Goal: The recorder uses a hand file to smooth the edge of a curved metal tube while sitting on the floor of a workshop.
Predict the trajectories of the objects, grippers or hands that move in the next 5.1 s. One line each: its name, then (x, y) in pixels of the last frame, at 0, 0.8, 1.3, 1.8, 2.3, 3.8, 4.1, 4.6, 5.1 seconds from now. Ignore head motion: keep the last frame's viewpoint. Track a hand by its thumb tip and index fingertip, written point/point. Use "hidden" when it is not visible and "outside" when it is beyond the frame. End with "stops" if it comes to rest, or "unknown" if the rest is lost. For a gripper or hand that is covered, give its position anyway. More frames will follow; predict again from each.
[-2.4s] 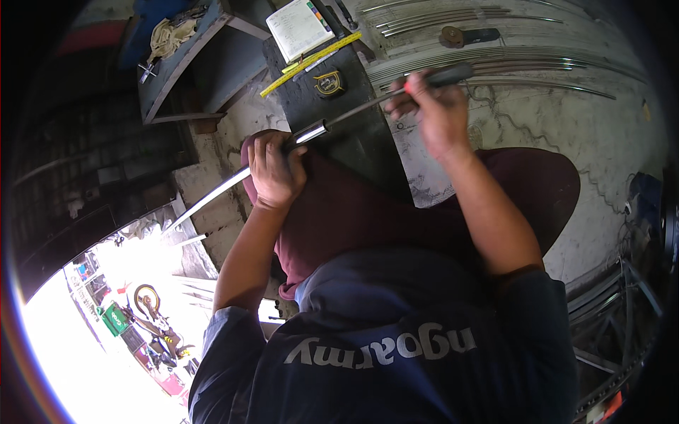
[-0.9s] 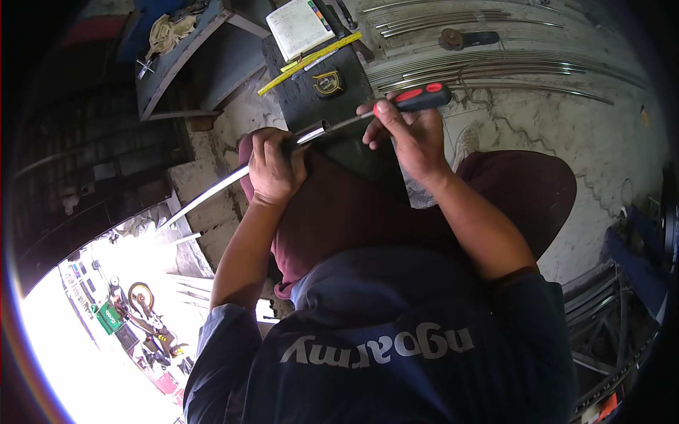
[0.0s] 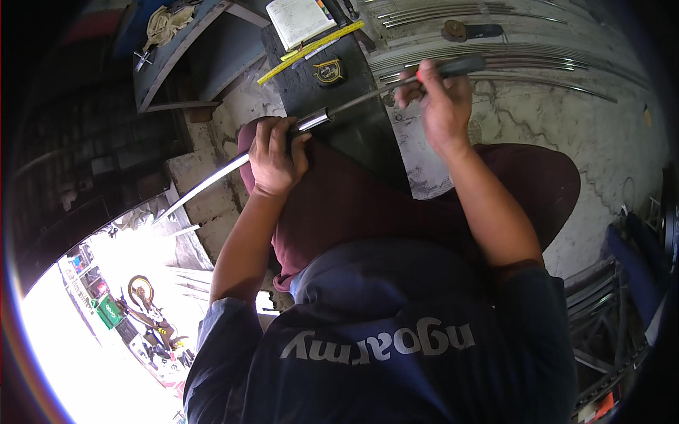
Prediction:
hand file with red and black handle: (418, 77) (399, 90) (409, 85) (416, 76) (415, 72) (385, 88) (412, 72) (393, 82) (379, 99)
right hand: (423, 62)/(417, 66) (403, 80)/(399, 80) (420, 70)/(411, 79) (423, 62)/(418, 72) (426, 55)/(413, 68) (397, 75)/(392, 81) (418, 60)/(415, 59) (403, 71)/(398, 75) (384, 94)/(381, 92)

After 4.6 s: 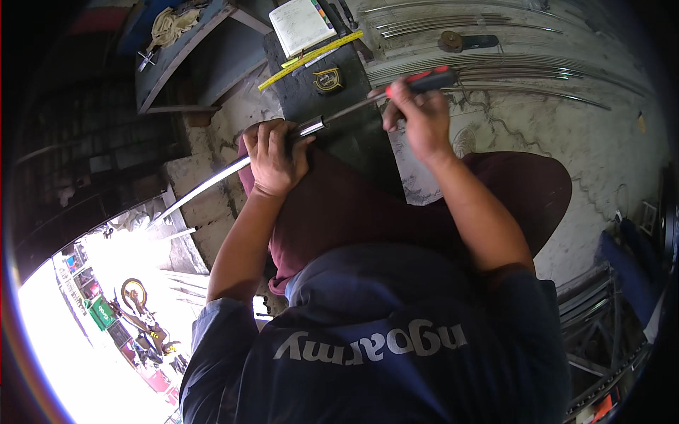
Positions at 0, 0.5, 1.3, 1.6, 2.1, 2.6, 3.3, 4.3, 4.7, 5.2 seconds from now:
long shiny metal tube: (228, 172) (229, 171) (228, 171) (228, 170) (224, 169) (216, 177) (214, 178) (220, 175) (223, 172) (206, 182)
hand file with red and black handle: (390, 91) (377, 106) (376, 109) (383, 102) (471, 79) (348, 125) (384, 126) (364, 123) (379, 105) (339, 127)
left hand: (305, 137)/(294, 124) (304, 138)/(295, 124) (308, 139)/(294, 124) (307, 137)/(298, 125) (308, 131)/(299, 123) (314, 131)/(304, 122) (321, 132)/(309, 121) (324, 135)/(311, 122) (329, 132)/(315, 118) (307, 130)/(296, 115)
right hand: (400, 81)/(396, 84) (382, 102)/(379, 100) (383, 102)/(379, 106) (390, 94)/(389, 99) (456, 68)/(463, 72) (330, 134)/(341, 119) (357, 113)/(358, 116) (349, 114)/(349, 119) (363, 116)/(363, 116) (340, 138)/(326, 108)

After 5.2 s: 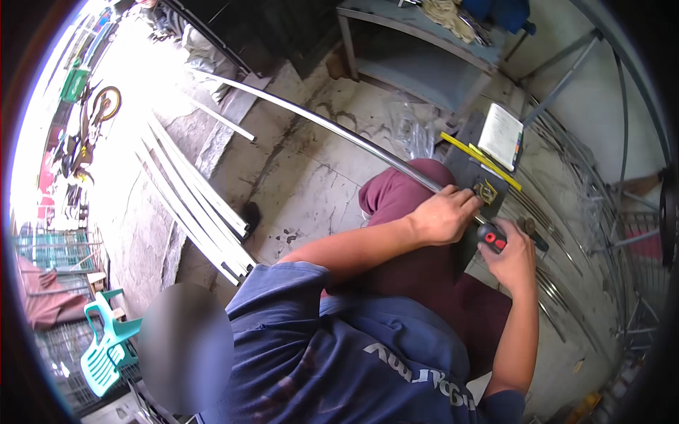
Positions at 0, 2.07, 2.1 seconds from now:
long shiny metal tube: (350, 136) (506, 132) (536, 146)
left hand: (471, 216)/(479, 201) (444, 28)/(435, 84) (478, 37)/(467, 92)

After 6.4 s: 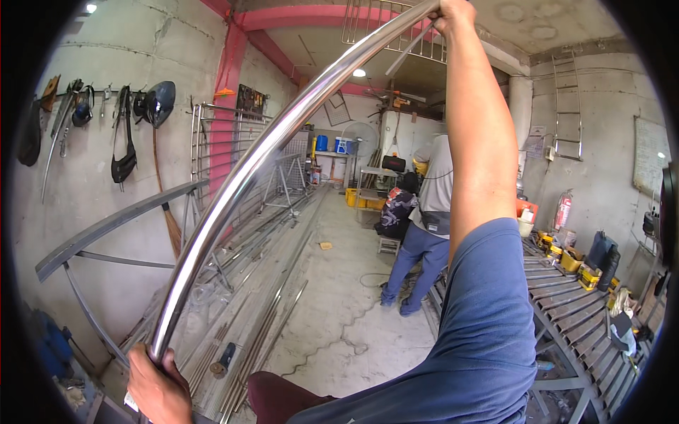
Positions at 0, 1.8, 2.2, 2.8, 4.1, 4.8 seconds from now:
long shiny metal tube: (236, 185) hidden hidden hidden outside outside
hand file with red and black handle: (419, 37) hidden hidden (263, 355) (233, 374) (233, 353)

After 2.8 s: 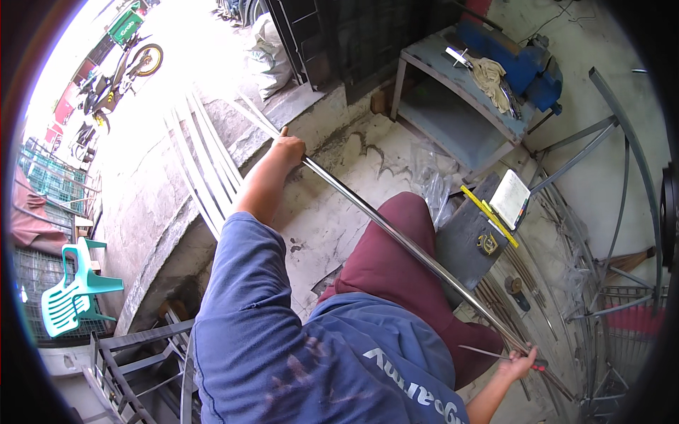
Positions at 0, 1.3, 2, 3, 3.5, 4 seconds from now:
long shiny metal tube: (366, 209) (422, 222) (416, 220) (433, 239) (430, 235) (440, 236)
hand file with red and black handle: (511, 359) (531, 365) (535, 344) (515, 321) (516, 320) (522, 319)
left hand: (297, 160)/(297, 159) (409, 217)/(407, 206) (402, 227)/(414, 202) (478, 278)/(466, 267) (484, 283)/(470, 278) (485, 282)/(482, 270)
right hand: (538, 344)/(530, 343) (532, 361)/(530, 353) (545, 349)/(539, 343) (523, 319)/(519, 316) (522, 317)/(514, 314) (529, 315)/(521, 310)

